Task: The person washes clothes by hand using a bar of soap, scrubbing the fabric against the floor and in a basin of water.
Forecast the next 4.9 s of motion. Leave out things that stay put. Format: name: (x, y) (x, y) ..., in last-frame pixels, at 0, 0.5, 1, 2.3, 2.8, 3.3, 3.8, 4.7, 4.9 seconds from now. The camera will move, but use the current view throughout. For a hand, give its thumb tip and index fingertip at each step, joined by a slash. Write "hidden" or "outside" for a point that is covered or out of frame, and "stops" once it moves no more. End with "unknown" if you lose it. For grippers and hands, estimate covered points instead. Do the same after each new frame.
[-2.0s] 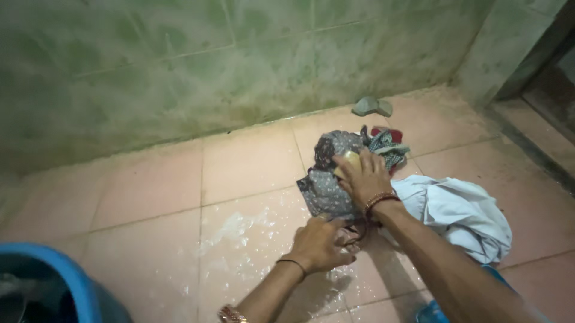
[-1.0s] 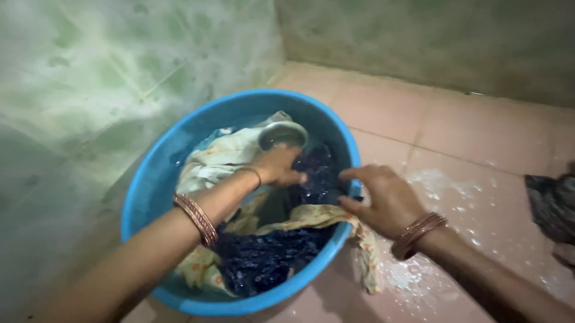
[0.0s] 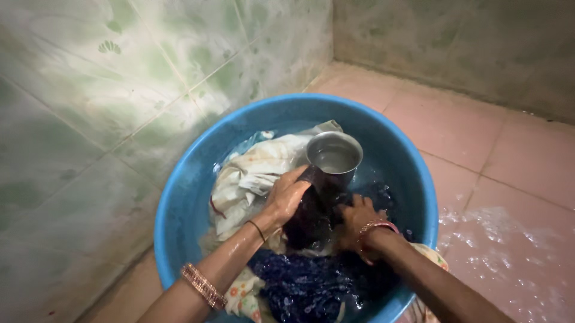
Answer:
small black garment: (312, 214) (482, 207) outside outside outside outside outside outside outside
left hand: (309, 180)/(318, 180) (537, 141)/(551, 124) (520, 209)/(543, 216) outside outside outside outside (570, 310)/(568, 286) outside
right hand: (350, 249)/(343, 216) (499, 185)/(509, 130) outside outside outside outside (557, 322)/(563, 311) outside outside

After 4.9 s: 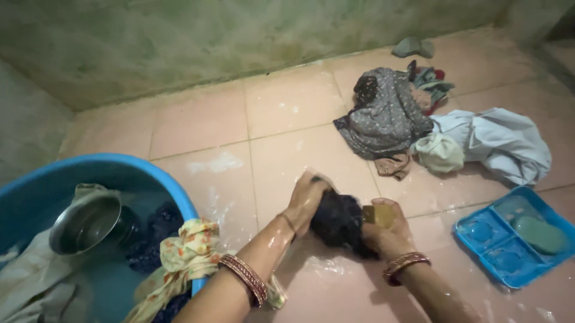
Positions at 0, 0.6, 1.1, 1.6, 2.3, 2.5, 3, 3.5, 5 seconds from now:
yellow soap bar: (378, 215) (341, 216) (311, 179) (325, 155) (321, 197) (316, 217) (317, 230) (318, 191) (278, 252)
small black garment: (340, 221) (336, 190) (327, 200) (318, 206) (321, 224) (332, 206) (330, 208) (330, 240) (404, 130)
left hand: (330, 184)/(330, 178) (327, 278)/(331, 263) (331, 289)/(320, 277) (324, 287)/(316, 281) (328, 284)/(324, 285) (329, 279)/(323, 280) (327, 287)/(324, 285) (301, 196)/(301, 207) (166, 215)/(172, 208)
right hand: (364, 229)/(373, 203) (331, 237)/(332, 219) (307, 204)/(310, 186) (317, 163)/(324, 151) (312, 231)/(303, 214) (315, 230)/(319, 196) (319, 252)/(307, 243) (311, 209)/(313, 192) (269, 257)/(257, 220)

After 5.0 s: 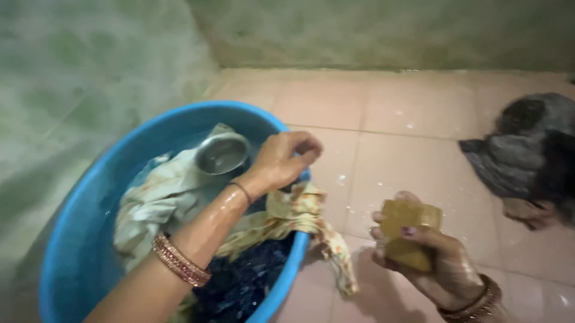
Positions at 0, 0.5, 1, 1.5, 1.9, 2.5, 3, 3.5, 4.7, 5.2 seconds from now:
yellow soap bar: (410, 231) (248, 200) (242, 192) (335, 78) (519, 164) (543, 213) (433, 236) (453, 251) (468, 223) (453, 236)
navy patterned garment: (241, 283) (239, 283) (222, 243) hidden (446, 192) outside (445, 198) (447, 218) (498, 214) (497, 218)
left hand: (319, 154)/(322, 151) (259, 225)/(261, 200) (215, 160)/(218, 165) outside (420, 210)/(416, 192) outside (422, 299)/(432, 290) (426, 305)/(423, 293) (441, 305)/(448, 293) (403, 269)/(405, 262)
right hand: (405, 230)/(395, 194) (246, 223)/(248, 185) (228, 217)/(232, 172) (352, 125)/(341, 69) (506, 158)/(517, 157) (516, 218)/(521, 205) (426, 236)/(434, 218) (446, 261)/(452, 226) (456, 232)/(462, 211) (443, 247)/(453, 223)

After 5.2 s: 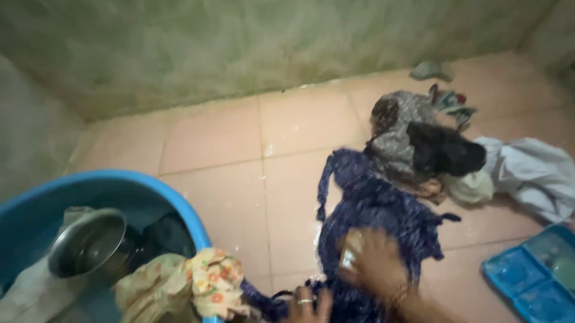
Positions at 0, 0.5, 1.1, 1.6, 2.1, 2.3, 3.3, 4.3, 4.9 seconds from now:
yellow soap bar: (350, 251) (421, 264) (342, 241) (337, 272) (445, 264) (441, 264) (352, 193) (402, 211) (356, 221)
navy patterned garment: (377, 220) (375, 221) (366, 256) (365, 244) (380, 297) (385, 206) (341, 226) (354, 271) (357, 214)
left hand: (320, 304)/(320, 295) (368, 242)/(376, 207) (353, 308)/(352, 303) (317, 219)/(312, 217) (358, 237)/(356, 235) (363, 182)/(372, 179) (336, 287)/(331, 268) (373, 259)/(368, 246) (368, 258)/(360, 255)
right hand: (346, 265)/(347, 238) (391, 278)/(406, 247) (339, 258)/(330, 241) (339, 280)/(328, 245) (432, 275)/(446, 243) (431, 269)/(439, 233) (343, 211)/(348, 190) (381, 223)/(390, 204) (348, 231)/(350, 209)

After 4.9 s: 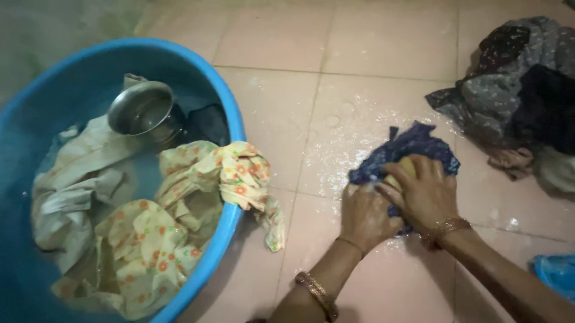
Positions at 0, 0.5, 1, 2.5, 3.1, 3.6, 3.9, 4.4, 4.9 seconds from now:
yellow soap bar: (402, 172) (432, 195) (408, 155) outside outside stops
navy patterned garment: (404, 166) (392, 197) (395, 190) (567, 83) (530, 111) stops
purple cloth with dark backing: (207, 124) (207, 124) (207, 124) (207, 124) (207, 124) (207, 124) (207, 124) (208, 202) (218, 76)
cream cloth with orange flowers: (202, 184) (202, 184) (202, 184) (202, 184) (202, 184) (155, 219) (174, 244) (145, 261) (253, 203)
left hand: (397, 214)/(389, 208) (393, 233)/(364, 168) (406, 224)/(371, 157) (559, 139)/(542, 37) (247, 136)/(237, 71) (145, 235)/(135, 210) (149, 266)/(153, 253) (88, 258)/(78, 226) outside
right hand: (386, 181)/(396, 160) (403, 214)/(419, 175) (390, 167)/(404, 144) outside (342, 134)/(342, 69) (161, 217)/(159, 200) (183, 258)/(181, 251) (162, 210)/(158, 191) outside

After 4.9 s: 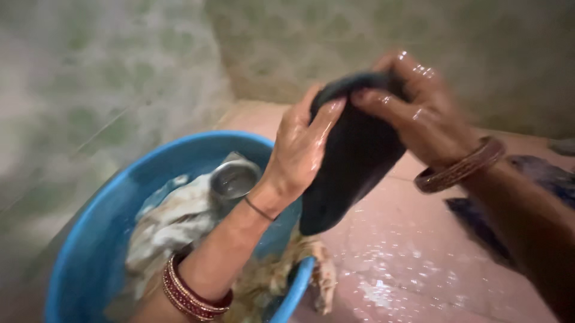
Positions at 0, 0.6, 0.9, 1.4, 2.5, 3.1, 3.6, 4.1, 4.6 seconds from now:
yellow soap bar: outside outside outside outside (444, 249) (434, 207) (433, 264) (503, 289) (460, 249)
purple cloth with dark backing: (349, 153) (524, 244) (523, 220) (458, 272) (438, 275) (439, 273) (445, 262) (437, 262) (434, 253)
left hand: (338, 108)/(347, 104) (461, 241)/(458, 232) (461, 172)/(465, 161) (457, 253)/(452, 241) (434, 312)/(401, 235) (426, 312)/(397, 231) (430, 309)/(395, 232) (399, 313)/(403, 235) (406, 315)/(399, 237)
right hand: (365, 104)/(370, 101) outside outside (568, 213)/outside (432, 264)/(436, 241) (432, 207)/(451, 207) (425, 274)/(417, 253) (471, 300)/(485, 286) (436, 264)/(448, 247)

